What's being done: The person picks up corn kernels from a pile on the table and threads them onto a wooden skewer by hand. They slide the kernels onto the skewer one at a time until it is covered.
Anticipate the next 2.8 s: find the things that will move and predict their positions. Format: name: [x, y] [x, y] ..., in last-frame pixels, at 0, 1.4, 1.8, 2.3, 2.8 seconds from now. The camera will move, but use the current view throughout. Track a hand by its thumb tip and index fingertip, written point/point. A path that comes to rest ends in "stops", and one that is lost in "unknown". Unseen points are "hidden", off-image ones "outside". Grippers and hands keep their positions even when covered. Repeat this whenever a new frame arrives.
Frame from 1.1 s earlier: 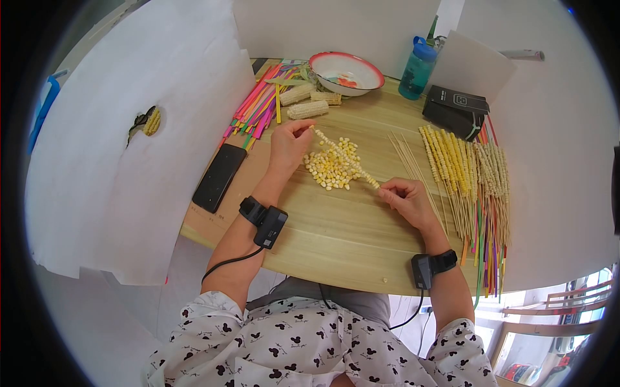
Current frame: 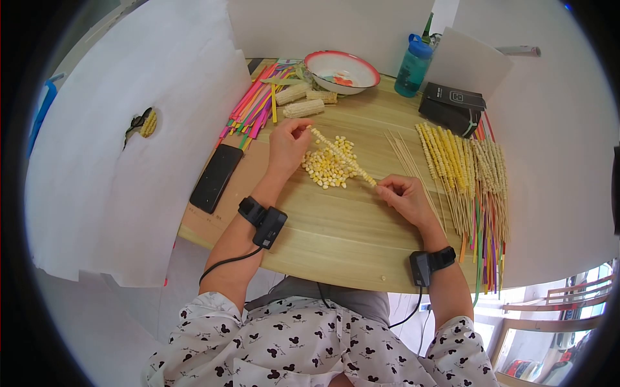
wooden skewer threaded with corn kernels: [350, 162] [351, 165] [353, 166] [355, 167] [371, 181]
left hand: [307, 131]/[309, 124] [308, 128]/[310, 125] [310, 129]/[310, 128] [325, 137]/[316, 129] [342, 153]/[340, 154]
right hand: [378, 190]/[377, 191] [377, 191]/[378, 191] [377, 191]/[378, 192] [380, 191]/[380, 193] [398, 202]/[402, 205]

